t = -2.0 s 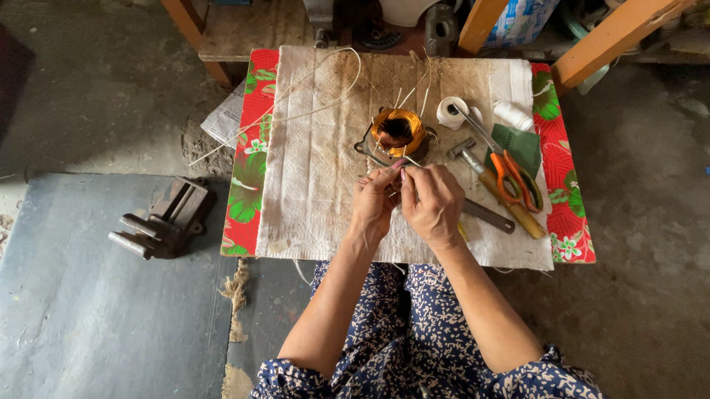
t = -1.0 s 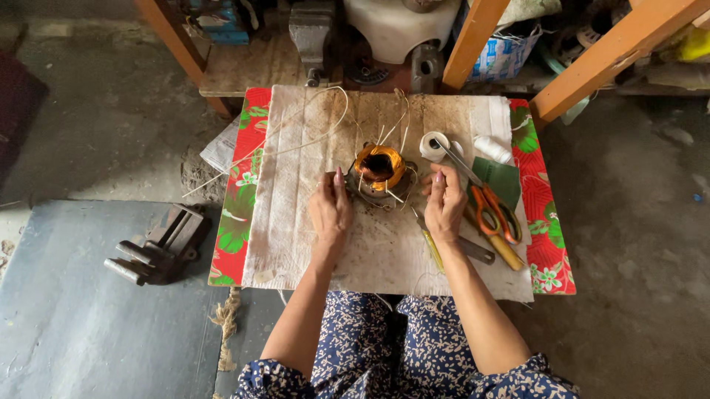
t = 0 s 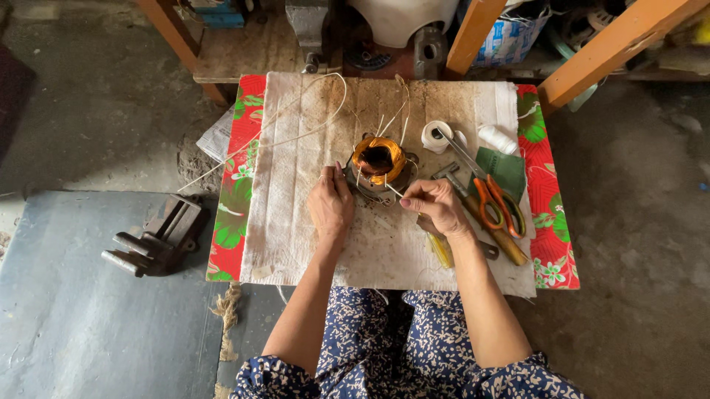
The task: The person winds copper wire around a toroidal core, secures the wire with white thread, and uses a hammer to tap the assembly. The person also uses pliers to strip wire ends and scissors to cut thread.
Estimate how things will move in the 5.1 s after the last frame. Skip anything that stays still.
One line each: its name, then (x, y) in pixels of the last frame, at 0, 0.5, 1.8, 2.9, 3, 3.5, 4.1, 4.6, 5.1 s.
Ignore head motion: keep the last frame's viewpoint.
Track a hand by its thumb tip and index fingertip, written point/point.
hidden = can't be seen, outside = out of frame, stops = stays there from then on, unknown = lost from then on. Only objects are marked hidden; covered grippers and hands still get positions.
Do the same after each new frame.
right hand: (404, 205)/(406, 201) (412, 200)/(413, 201) (416, 86)/(420, 100) (422, 78)/(433, 84) (400, 75)/(411, 69) (357, 104)/(349, 106) (340, 110)/(337, 105) (322, 115)/(318, 113) (316, 117)/(310, 116)

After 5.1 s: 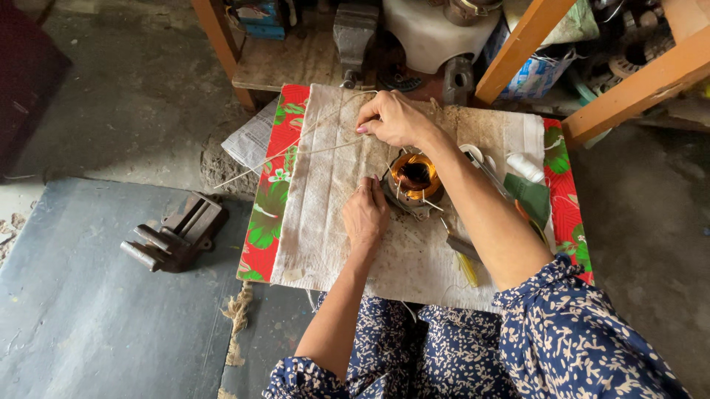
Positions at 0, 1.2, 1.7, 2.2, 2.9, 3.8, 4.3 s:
right hand: (363, 129)/(357, 128) (437, 228)/(438, 222) (426, 221)/(424, 225) (433, 224)/(431, 226) (466, 195)/(464, 202) (417, 167)/(419, 160) (414, 165)/(422, 163)

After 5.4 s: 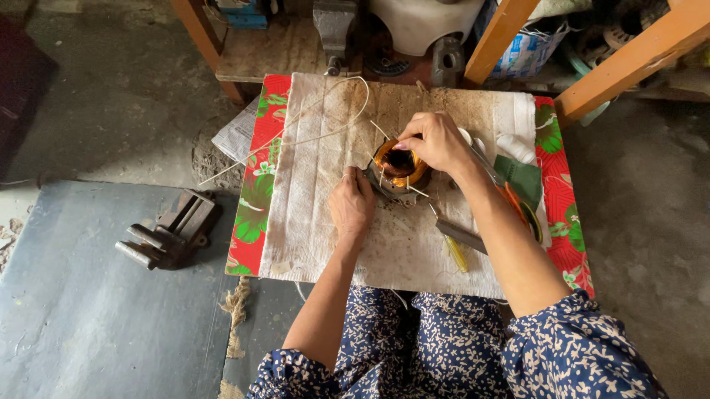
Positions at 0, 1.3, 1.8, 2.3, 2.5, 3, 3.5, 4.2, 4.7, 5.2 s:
right hand: (399, 145)/(400, 139) (407, 151)/(419, 148) (410, 149)/(424, 143) (401, 174)/(400, 167) (396, 177)/(398, 171) (400, 172)/(401, 174) (401, 160)/(398, 152) (399, 156)/(378, 150) (398, 151)/(381, 149) (488, 158)/(475, 147)

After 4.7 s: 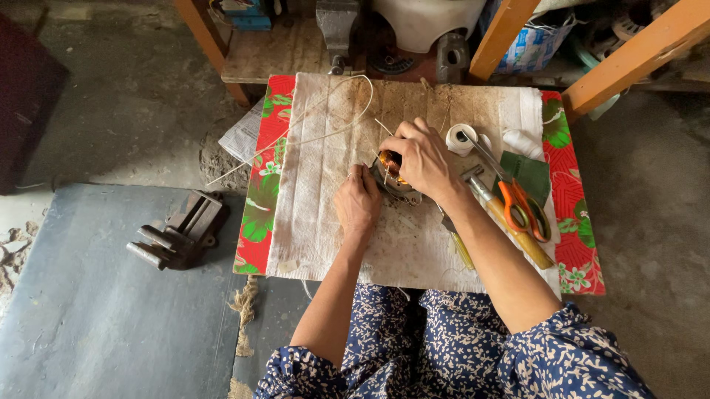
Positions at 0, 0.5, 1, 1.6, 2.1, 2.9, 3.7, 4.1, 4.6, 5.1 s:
left hand: (365, 166)/(364, 175) (365, 166)/(364, 172) (362, 168)/(363, 173) (364, 164)/(363, 169) (361, 167)/(362, 169) (365, 164)/(364, 170) (362, 166)/(361, 176) (365, 167)/(365, 173) (372, 170)/(370, 175) (382, 186)/(381, 176)
right hand: (402, 148)/(384, 146) (493, 154)/(479, 142) (458, 175)/(453, 159) (449, 176)/(444, 154) (445, 177)/(435, 160) (445, 179)/(436, 161) (446, 177)/(448, 169) (445, 177)/(446, 158) (443, 183)/(446, 155) (449, 183)/(456, 153)

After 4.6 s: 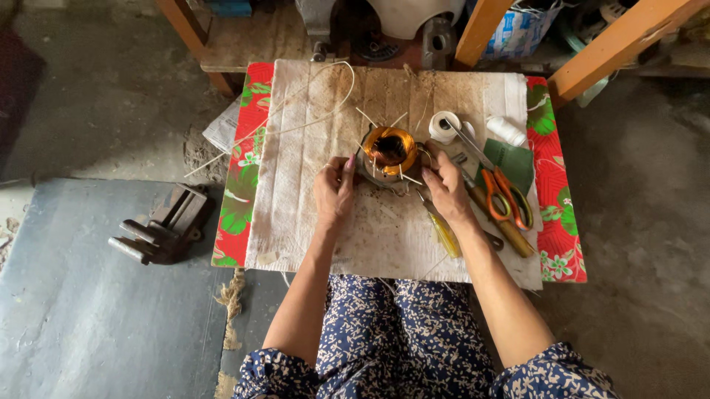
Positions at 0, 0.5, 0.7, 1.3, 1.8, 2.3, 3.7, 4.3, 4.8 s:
left hand: (350, 161)/(350, 165) (361, 176)/(360, 167) (360, 176)/(361, 169) (363, 156)/(364, 162) (369, 172)/(372, 181) (371, 166)/(372, 179) (353, 160)/(356, 167) stops
right hand: (424, 171)/(426, 143) (429, 171)/(436, 140) (427, 171)/(436, 138) (429, 166)/(433, 135) (424, 164)/(425, 138) (434, 172)/(423, 139) (438, 165)/(428, 177) (431, 166)/(425, 159) (434, 168)/(452, 136)

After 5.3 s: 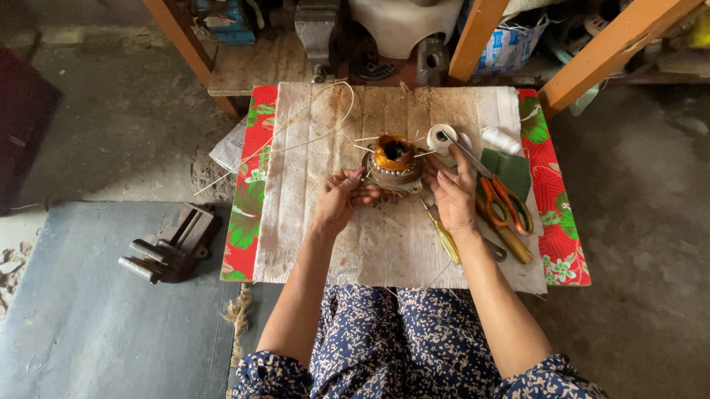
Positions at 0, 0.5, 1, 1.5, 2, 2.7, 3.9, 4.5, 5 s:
motor stator with copper windings: (394, 163) (395, 163) (393, 161) (403, 164) (406, 175) (405, 177) (381, 170) (361, 173) (362, 174)
left hand: (355, 174)/(360, 174) (358, 172)/(360, 173) (356, 171)/(360, 171) (381, 183)/(372, 165) (400, 212)/(387, 186) (394, 214)/(385, 193) (353, 176)/(364, 170) (354, 156)/(366, 147) (352, 155)/(359, 146)
right hand: (440, 174)/(450, 142) (424, 181)/(447, 142) (413, 190)/(443, 142) (426, 195)/(447, 139) (437, 190)/(440, 146) (442, 188)/(440, 143) (441, 191)/(429, 145) (409, 196)/(405, 142) (412, 183)/(425, 151)

